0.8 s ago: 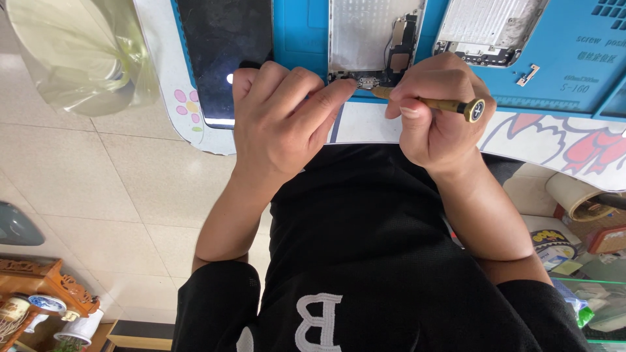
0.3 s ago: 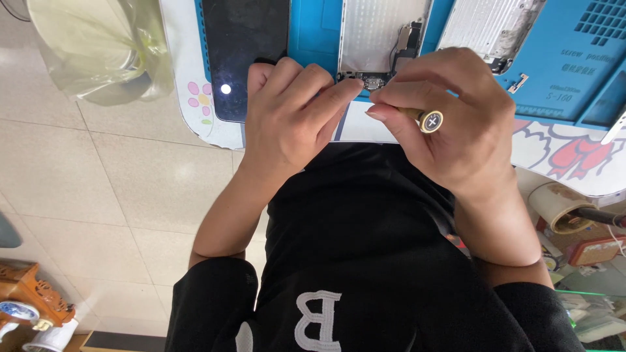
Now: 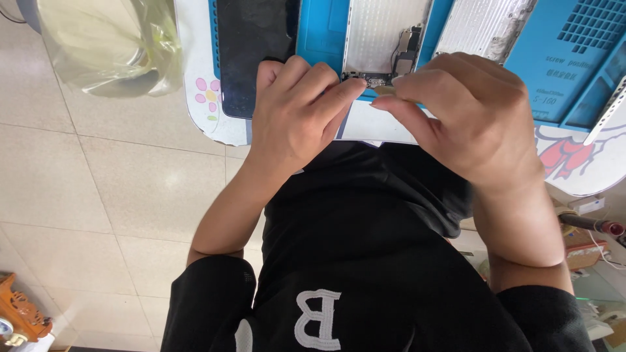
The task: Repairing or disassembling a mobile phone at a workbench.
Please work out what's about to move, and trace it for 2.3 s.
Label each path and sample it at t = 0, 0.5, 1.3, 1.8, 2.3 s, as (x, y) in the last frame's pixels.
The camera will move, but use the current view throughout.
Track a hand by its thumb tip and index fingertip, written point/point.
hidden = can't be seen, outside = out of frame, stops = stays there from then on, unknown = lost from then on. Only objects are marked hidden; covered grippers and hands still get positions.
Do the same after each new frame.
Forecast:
gold precision screwdriver: (387, 92) hidden hidden (429, 105) (485, 108)
left hand: (352, 95)/(361, 82) (353, 91)/(355, 82) (352, 87)/(354, 80) (355, 87)/(357, 77) (379, 95)/(380, 66)
right hand: (375, 103)/(415, 89) (364, 121)/(405, 105) (372, 112)/(401, 110) (403, 107)/(427, 103) (469, 107)/(487, 102)

